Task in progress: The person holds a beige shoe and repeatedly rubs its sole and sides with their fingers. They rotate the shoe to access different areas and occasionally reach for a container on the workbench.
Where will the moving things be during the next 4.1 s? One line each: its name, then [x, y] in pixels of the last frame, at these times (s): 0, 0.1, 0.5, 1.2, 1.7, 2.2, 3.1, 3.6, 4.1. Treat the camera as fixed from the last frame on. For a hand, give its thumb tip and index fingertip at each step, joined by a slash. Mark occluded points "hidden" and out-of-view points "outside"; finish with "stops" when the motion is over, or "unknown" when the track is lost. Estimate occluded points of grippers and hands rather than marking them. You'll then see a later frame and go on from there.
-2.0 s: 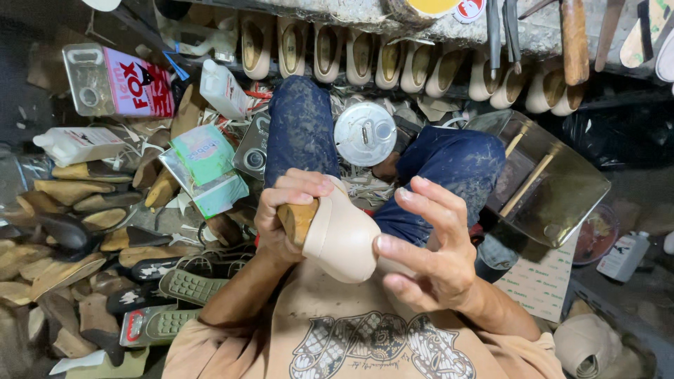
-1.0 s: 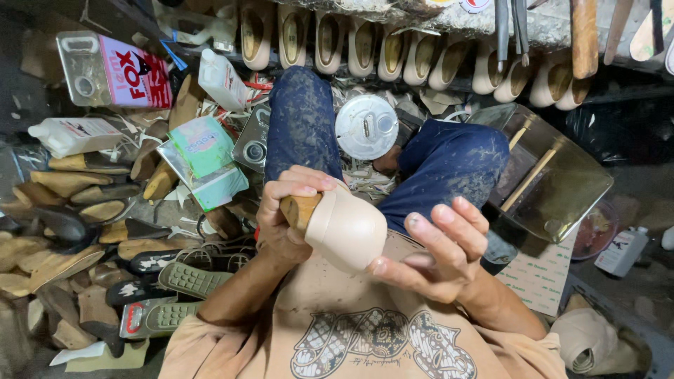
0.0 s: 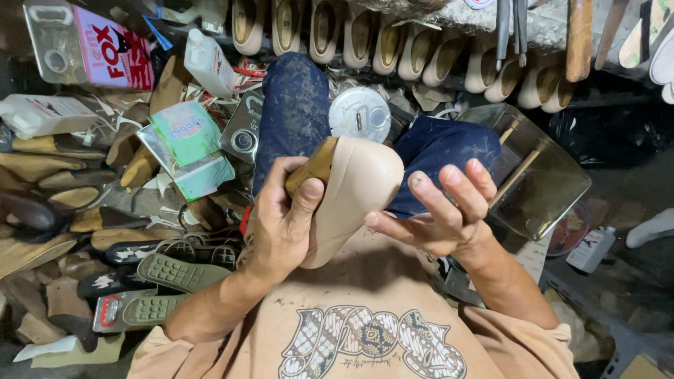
beige shoe on a wooden last: [345, 195] [346, 194] [345, 190] [345, 190] [343, 194] [342, 196] [343, 207] [340, 213] [336, 218]
left hand: [317, 191]/[315, 177] [319, 185]/[316, 173] [321, 181]/[317, 171] [318, 186]/[312, 174] [314, 194]/[308, 177] [311, 200]/[307, 181] [303, 220]/[311, 185] [299, 228]/[311, 188] [296, 237]/[308, 197]
right hand: [373, 227]/[371, 223] [381, 219]/[372, 218] [382, 210]/[376, 205] [375, 225]/[371, 216] [382, 247]/[373, 216] [390, 242]/[380, 209] [383, 275]/[367, 241] [388, 290]/[369, 248] [394, 287]/[371, 242]

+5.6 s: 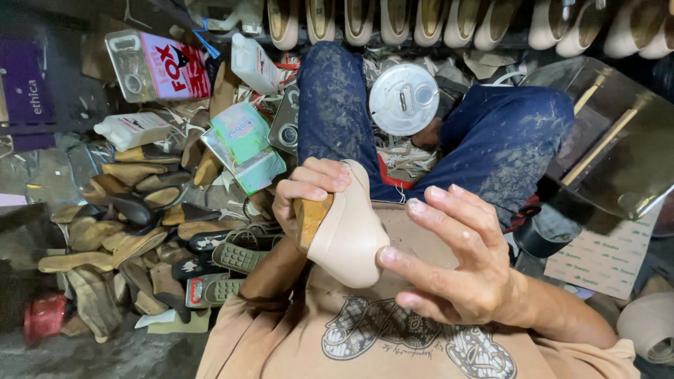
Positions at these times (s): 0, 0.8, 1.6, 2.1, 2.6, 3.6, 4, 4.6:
beige shoe on a wooden last: [343, 226] [325, 146] [355, 161] [369, 190] [366, 188] [364, 189] stops
left hand: [311, 223]/[322, 205] [288, 146]/[320, 124] [330, 160]/[342, 117] [347, 186]/[363, 142] [348, 189]/[353, 140] [345, 192]/[352, 142] stops
right hand: [407, 309]/[384, 264] [473, 8]/outside [413, 167]/[414, 109] [417, 199]/[416, 152] [418, 232]/[400, 194] [412, 236]/[396, 195] [415, 228]/[399, 189] [427, 179]/[419, 134]

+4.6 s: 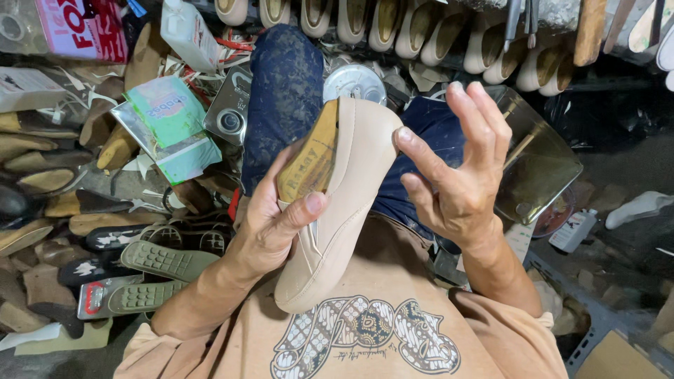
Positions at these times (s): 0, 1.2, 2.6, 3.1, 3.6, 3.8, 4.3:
beige shoe on a wooden last: [336, 200] [299, 157] [359, 209] [349, 195] [345, 202] stops
left hand: [319, 205]/[322, 141] [264, 153]/[313, 140] [355, 216]/[347, 154] [340, 201]/[332, 140] [345, 212]/[327, 130] [340, 207]/[325, 128] [337, 217]/[328, 134]
right hand: [405, 191]/[397, 145] outside [396, 260]/[390, 219] [410, 247]/[403, 195] [385, 258]/[378, 211] [388, 270]/[377, 222] [398, 254]/[388, 208]

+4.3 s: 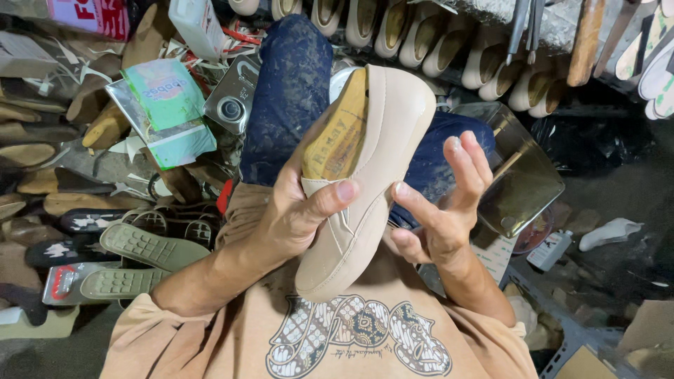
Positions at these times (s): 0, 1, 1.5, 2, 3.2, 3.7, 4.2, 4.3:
beige shoe on a wooden last: [358, 181] [361, 175] [354, 168] [357, 172] [352, 168] [356, 176] [358, 180] [359, 181]
left hand: [352, 192]/[345, 115] [355, 185]/[346, 109] [348, 165]/[343, 107] [350, 170]/[344, 111] [344, 159]/[338, 107] [353, 179]/[340, 110] [355, 189]/[344, 114] [355, 194]/[343, 116]
right hand: [405, 237]/[397, 193] [404, 239]/[393, 194] [380, 266]/[376, 229] [391, 247]/[382, 200] [387, 246]/[380, 200] [400, 261]/[383, 223] [412, 225]/[400, 183] [411, 237]/[397, 195]

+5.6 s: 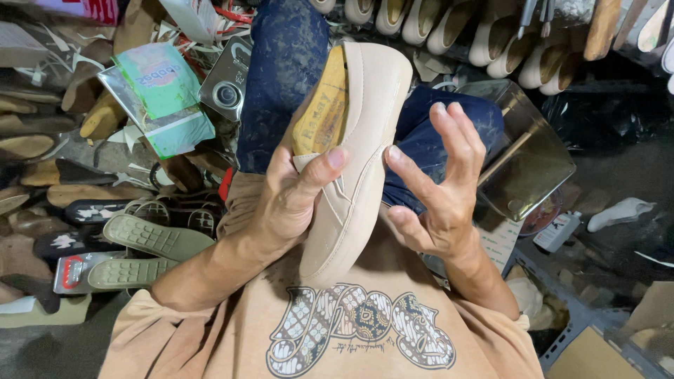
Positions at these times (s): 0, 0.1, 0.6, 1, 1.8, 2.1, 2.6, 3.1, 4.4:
beige shoe on a wooden last: [351, 160] [349, 159] [343, 157] [344, 157] [338, 136] [325, 125] [336, 120] [358, 158] [366, 182]
left hand: [342, 158]/[337, 97] [341, 156]/[337, 97] [333, 141]/[329, 101] [337, 143]/[334, 100] [331, 110]/[348, 106] [315, 102]/[326, 82] [325, 92]/[331, 71] [360, 123]/[346, 123] [357, 151]/[356, 148]
right hand: [400, 217]/[391, 161] [392, 223]/[386, 166] [383, 250]/[374, 208] [380, 265]/[370, 215] outside outside [471, 132]/[490, 78] [387, 262]/[387, 245] [383, 251]/[413, 235]

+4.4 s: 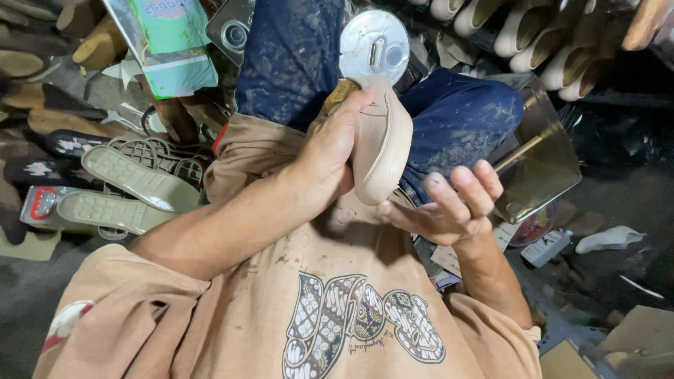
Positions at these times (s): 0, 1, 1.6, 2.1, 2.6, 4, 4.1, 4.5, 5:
beige shoe on a wooden last: [376, 137] [378, 144] [377, 145] [378, 145] [373, 141] [374, 135] [373, 135] [373, 136] [379, 123]
left hand: [372, 98]/[371, 99] [383, 101]/[363, 111] [369, 109]/[369, 110] [370, 107]/[361, 107] [368, 106]/[350, 98] [376, 108]/[357, 69] [377, 109]/[361, 69] [377, 111]/[362, 74] [375, 86]/[371, 90]
right hand: [383, 209]/[421, 188] [386, 221]/[381, 209] [394, 242]/[393, 192] [406, 250]/[397, 193] [420, 256]/[402, 197] [429, 249]/[401, 201] [437, 228]/[409, 180] [441, 219]/[412, 176] [456, 153]/[465, 110]

